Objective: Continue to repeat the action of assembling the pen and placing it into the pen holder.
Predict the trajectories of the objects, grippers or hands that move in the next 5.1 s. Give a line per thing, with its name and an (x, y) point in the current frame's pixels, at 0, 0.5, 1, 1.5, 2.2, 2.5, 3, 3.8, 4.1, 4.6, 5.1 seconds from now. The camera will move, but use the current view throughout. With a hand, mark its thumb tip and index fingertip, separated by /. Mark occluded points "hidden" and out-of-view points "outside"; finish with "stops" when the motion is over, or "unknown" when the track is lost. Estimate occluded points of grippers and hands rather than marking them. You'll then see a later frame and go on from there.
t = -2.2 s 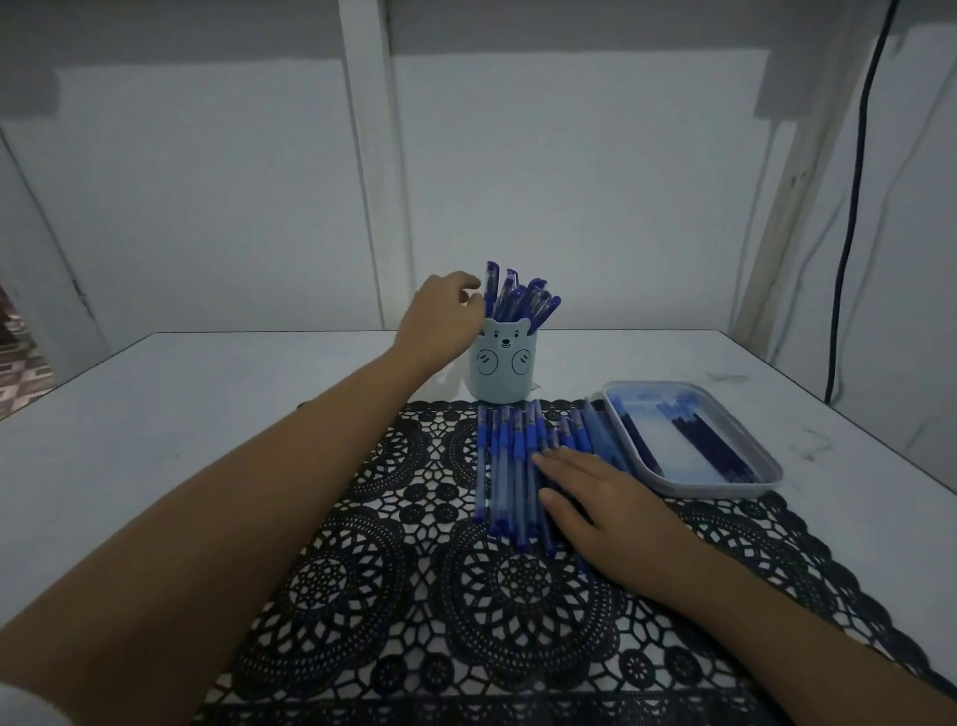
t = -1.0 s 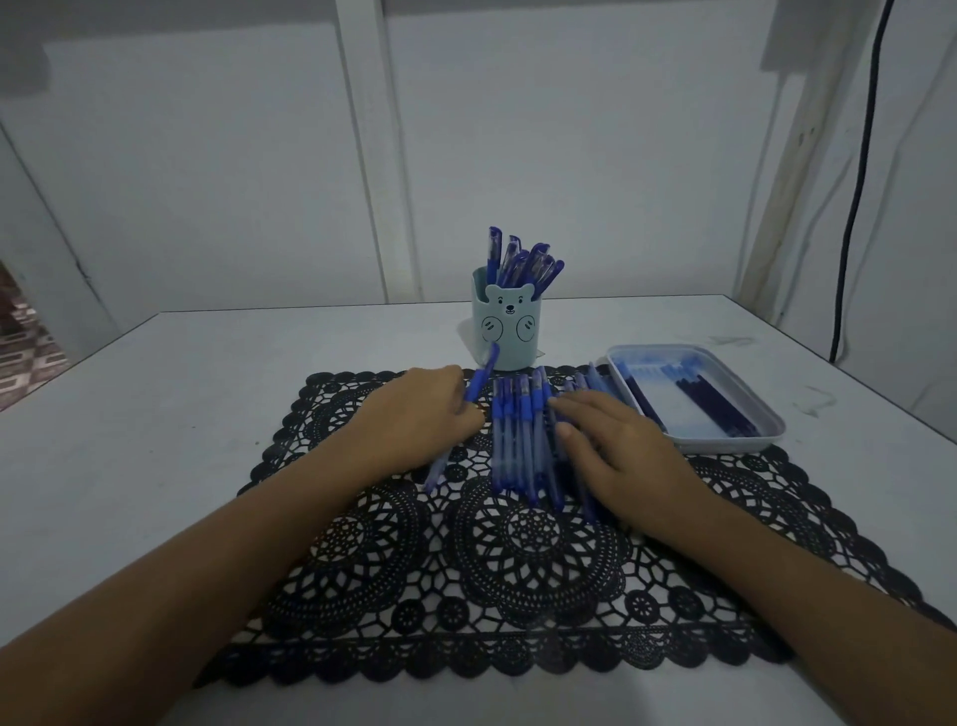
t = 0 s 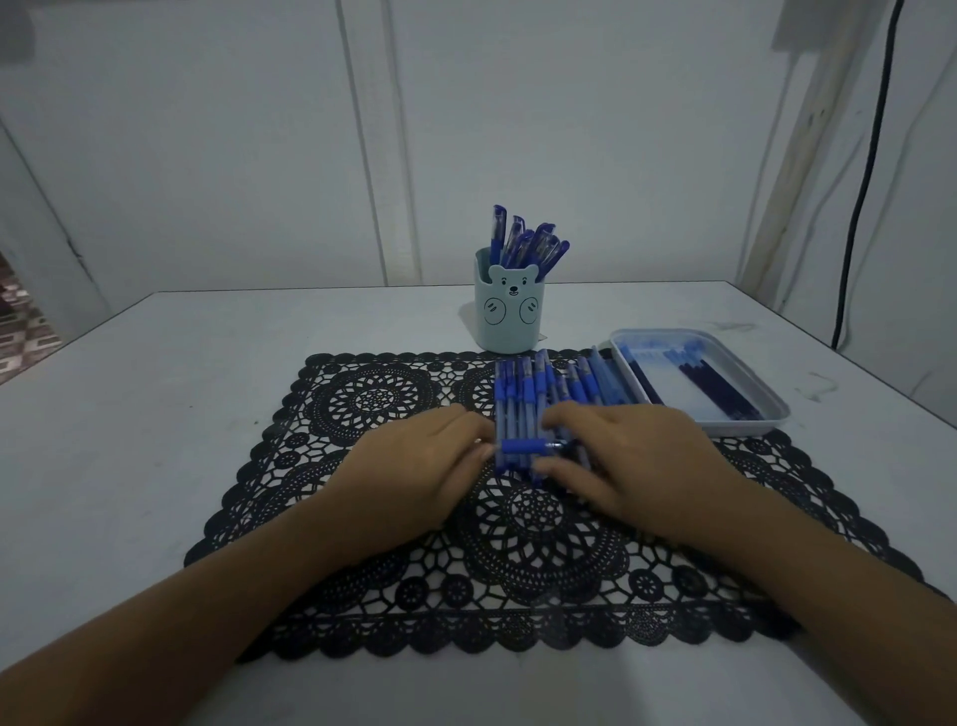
blue gel pen: (499, 446) (461, 426) (499, 447) (501, 456) (495, 456) (493, 452) (498, 458) (482, 438) (476, 427) (479, 429) (484, 433)
clear blue pen cap: (562, 446) (553, 502) (560, 506) stops
silver pen tip cone: hidden (526, 406) (553, 441) (552, 445) (560, 444) (557, 438) (554, 445) (585, 398) (525, 505) hidden hidden
thin pen ink refill: hidden hidden hidden hidden hidden hidden hidden (542, 415) (532, 402) (535, 404) (564, 404)
left hand: (491, 446)/(492, 452) (474, 430)/(477, 429) (490, 447)/(497, 445) (495, 451)/(510, 454) (492, 451)/(504, 470) (484, 449)/(503, 455) (492, 455)/(504, 457) (475, 433)/(490, 444) (471, 425)/(485, 436) (472, 428)/(486, 438) (477, 431)/(488, 441)
right hand: (529, 449)/(544, 443) (525, 520)/(513, 480) (553, 421)/(562, 471) (551, 430)/(562, 465) (546, 462)/(535, 452) (543, 452)/(549, 457) (544, 436)/(555, 465) (575, 392)/(573, 399) (528, 503)/(501, 496) (552, 430)/(547, 441) (613, 377)/(602, 387)

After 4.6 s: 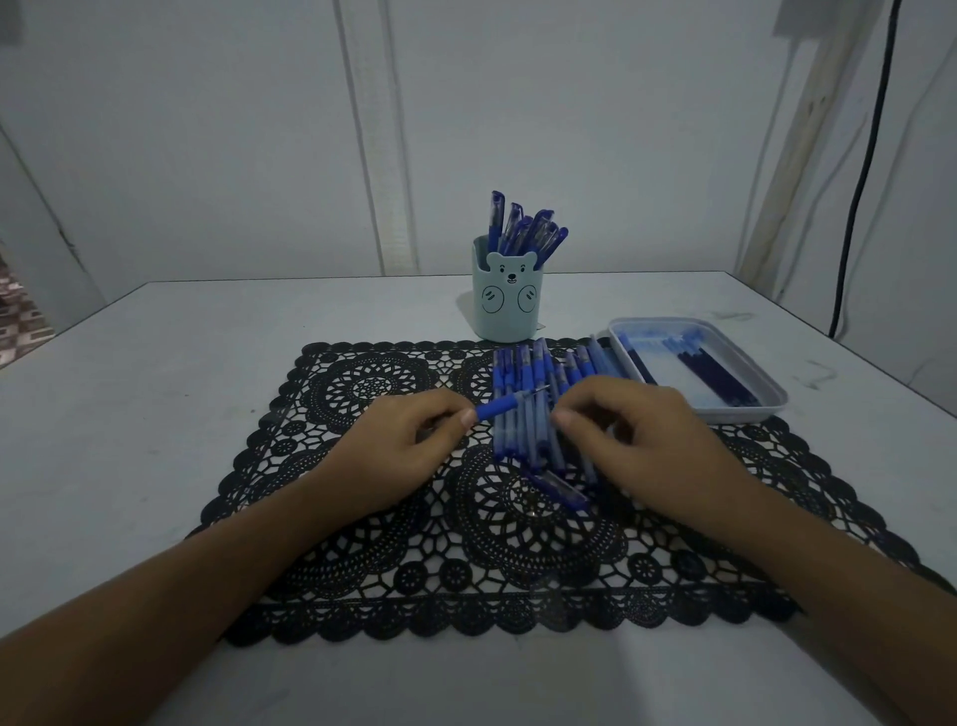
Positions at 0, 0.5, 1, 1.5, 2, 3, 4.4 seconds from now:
thin pen ink refill: (534, 391) (562, 388) (637, 355) (664, 367) stops
dark blue ink refill: hidden hidden hidden hidden (685, 377) (575, 375) (552, 398)
left hand: (470, 414)/(485, 425) (476, 417)/(486, 427) (461, 404)/(473, 415) (463, 406)/(476, 415) (465, 409)/(478, 420) (460, 397)/(474, 409) (483, 421)/(495, 423)
right hand: (552, 415)/(546, 426) (612, 363)/(601, 372) (644, 361)/(645, 365) (664, 344)/(659, 345) (670, 383)/(685, 395) (633, 370)/(636, 376) (572, 397)/(550, 385)

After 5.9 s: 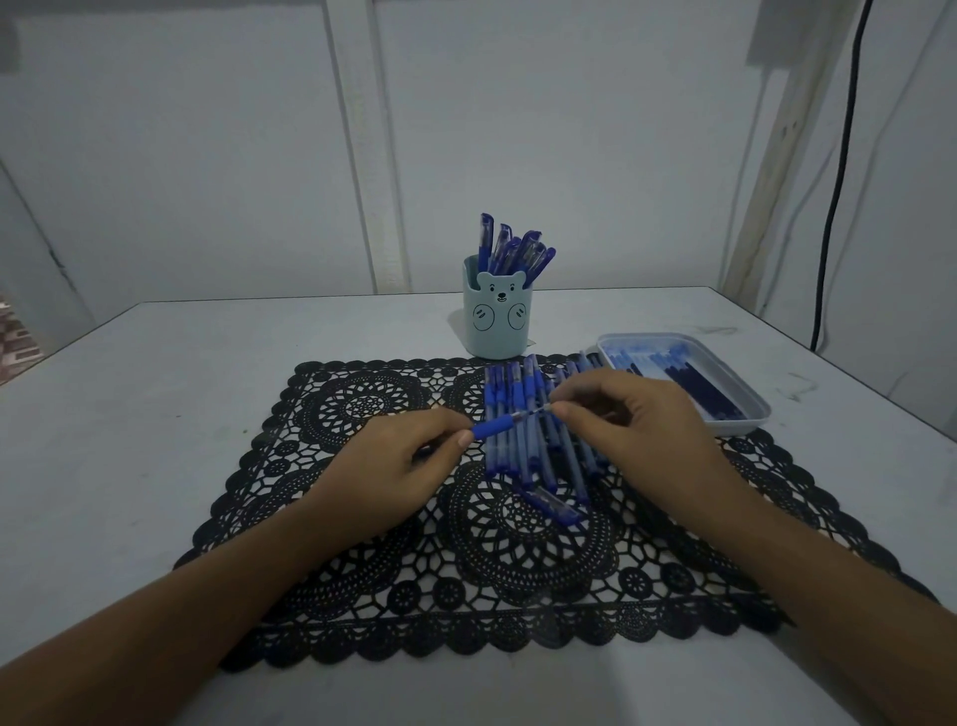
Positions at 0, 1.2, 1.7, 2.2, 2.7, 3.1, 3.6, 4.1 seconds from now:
blue gel pen: (474, 431) (489, 448) (489, 450) (474, 430) (475, 429) (488, 443) (484, 451) (486, 418)
clear blue pen cap: (552, 506) (552, 506) (552, 506) (544, 499) (591, 398) (556, 432) (542, 439) (551, 407)
silver pen tip cone: (550, 407) (549, 436) (539, 446) (532, 412) (532, 410) (539, 434) hidden hidden
left hand: (470, 433)/(485, 435) (483, 449)/(498, 446) (482, 450)/(492, 453) (468, 436)/(481, 439) (467, 435)/(482, 431) (482, 448)/(496, 442) (475, 445)/(479, 466) (498, 422)/(499, 404)
right hand: (551, 406)/(543, 400) (530, 439)/(532, 444) (531, 443)/(540, 465) (520, 494)/(560, 489) (578, 389)/(568, 394) (548, 426)/(534, 424) (531, 444)/(508, 432) (539, 413)/(537, 389)

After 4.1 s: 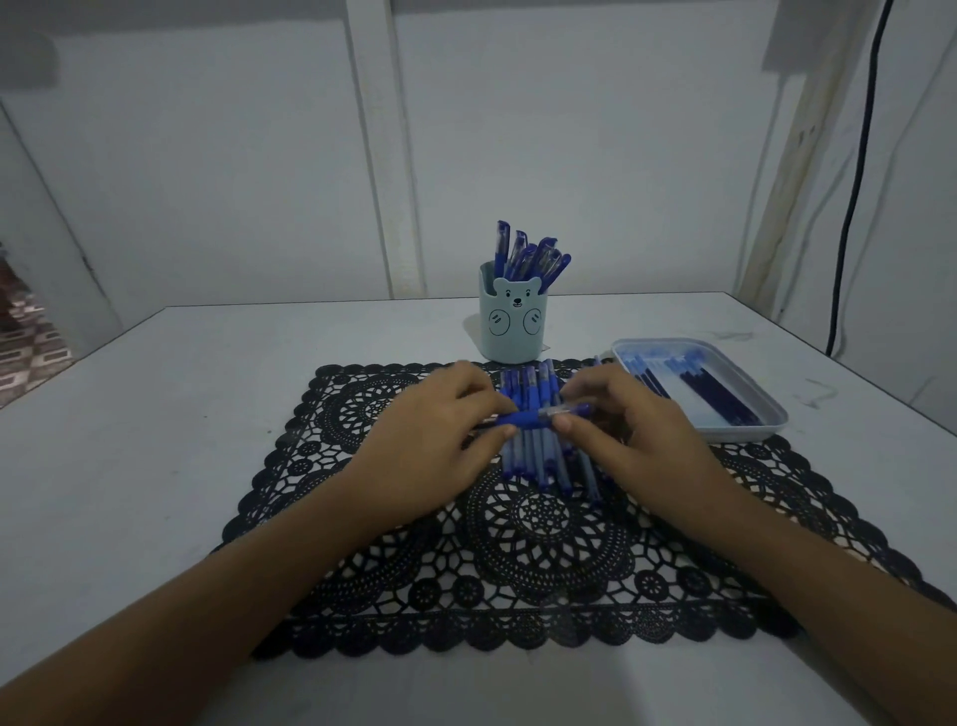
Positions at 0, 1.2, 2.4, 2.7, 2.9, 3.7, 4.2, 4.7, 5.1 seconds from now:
blue gel pen: (505, 421) (489, 262) stops
blue gel pen: (505, 431) (505, 431) (482, 413) (515, 457) (514, 461) (472, 431) (495, 451) (513, 462) (511, 459)
clear blue pen cap: (507, 385) (507, 385) (531, 401) (539, 420) (544, 434) (570, 495) (580, 512) stops
silver pen tip cone: hidden hidden hidden hidden hidden (530, 415) (554, 441) (559, 454) (561, 452)
left hand: (515, 425)/(515, 407) (484, 242)/(498, 213) (485, 403)/(490, 402) (510, 458)/(520, 451) (510, 459)/(520, 451) (486, 434)/(492, 423) (510, 451)/(511, 437) (509, 456)/(527, 449) (513, 457)/(523, 447)
right hand: (556, 416)/(553, 392) (552, 433)/(534, 388) (567, 412)/(560, 369) (538, 464)/(528, 452) (543, 477)/(535, 465) (536, 510)/(512, 478) (567, 412)/(567, 463) (543, 460)/(540, 465) (535, 464)/(549, 454)

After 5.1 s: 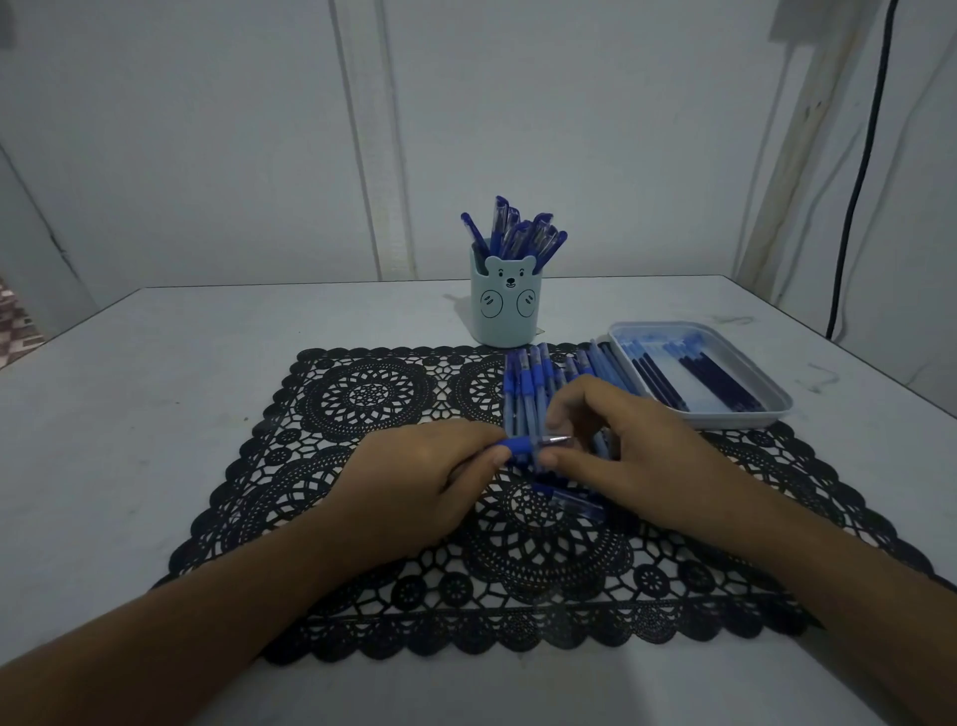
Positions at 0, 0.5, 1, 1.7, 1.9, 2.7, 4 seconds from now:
blue gel pen: (504, 448) (503, 447) (495, 433) (480, 412) (481, 412) (498, 430) (475, 408)
silver pen tip cone: (558, 440) (548, 440) (566, 412) (530, 513) hidden hidden hidden
thin pen ink refill: hidden hidden (540, 420) (525, 392) (525, 393) (551, 415) (683, 357)
left hand: (506, 446)/(517, 435) (505, 448)/(512, 435) (495, 431)/(508, 429) (480, 413)/(488, 418) (481, 414)/(489, 419) (496, 433)/(509, 426) (472, 412)/(485, 416)
right hand: (529, 453)/(545, 442) (537, 433)/(547, 451) (551, 423)/(548, 412) (529, 519)/(484, 490) (521, 520)/(490, 499) (546, 422)/(537, 422) (691, 353)/(700, 378)

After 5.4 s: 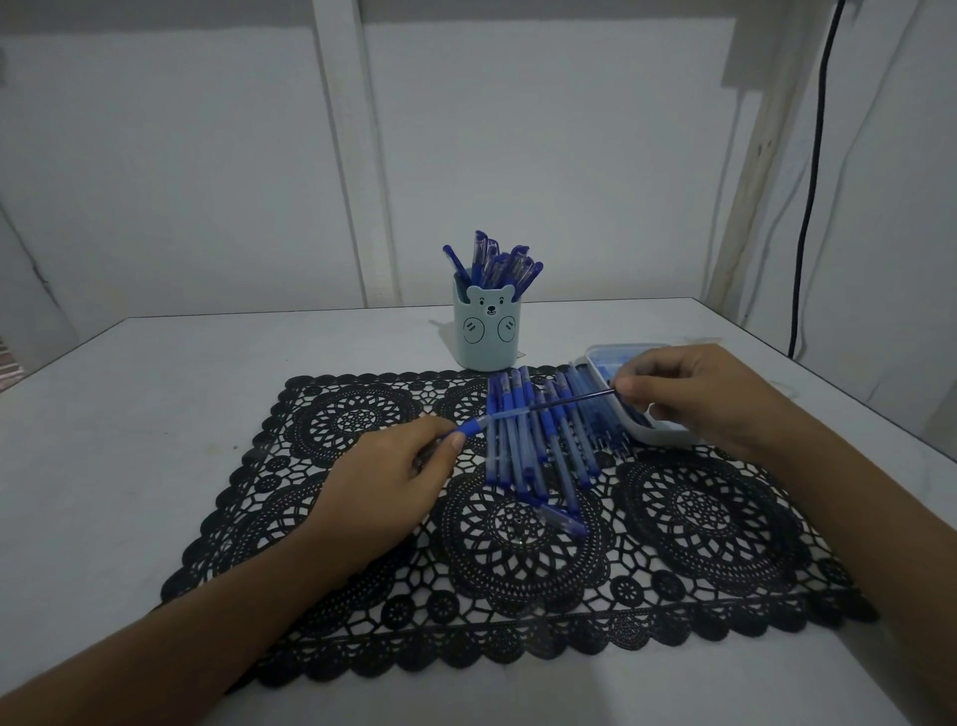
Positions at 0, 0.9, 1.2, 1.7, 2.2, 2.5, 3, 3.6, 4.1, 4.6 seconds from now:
blue gel pen: (459, 431) (458, 431) (455, 430) (476, 456) (480, 457) (475, 453) (469, 445) (473, 449) (480, 457) (484, 462)
silver pen tip cone: hidden hidden hidden hidden hidden hidden (508, 525) (532, 434) (524, 446) (519, 456)
dark blue ink refill: (553, 404) (552, 401) (551, 402) (560, 429) (529, 445) (518, 439) (509, 432) (513, 437) hidden hidden
left hand: (456, 436)/(470, 440) (454, 433)/(467, 435) (450, 429)/(465, 433) (479, 458)/(484, 451) (484, 463)/(490, 451) (478, 456)/(488, 446) (475, 446)/(483, 443) (475, 452)/(487, 448) (481, 463)/(492, 451) (486, 465)/(496, 456)
right hand: (611, 386)/(610, 394) (613, 385)/(611, 392) (610, 390)/(609, 398) (607, 404)/(607, 412) (538, 436)/(512, 422) (541, 422)/(523, 411) (503, 516)/(491, 517) (533, 429)/(520, 424) (518, 431)/(520, 456) (515, 445)/(522, 458)

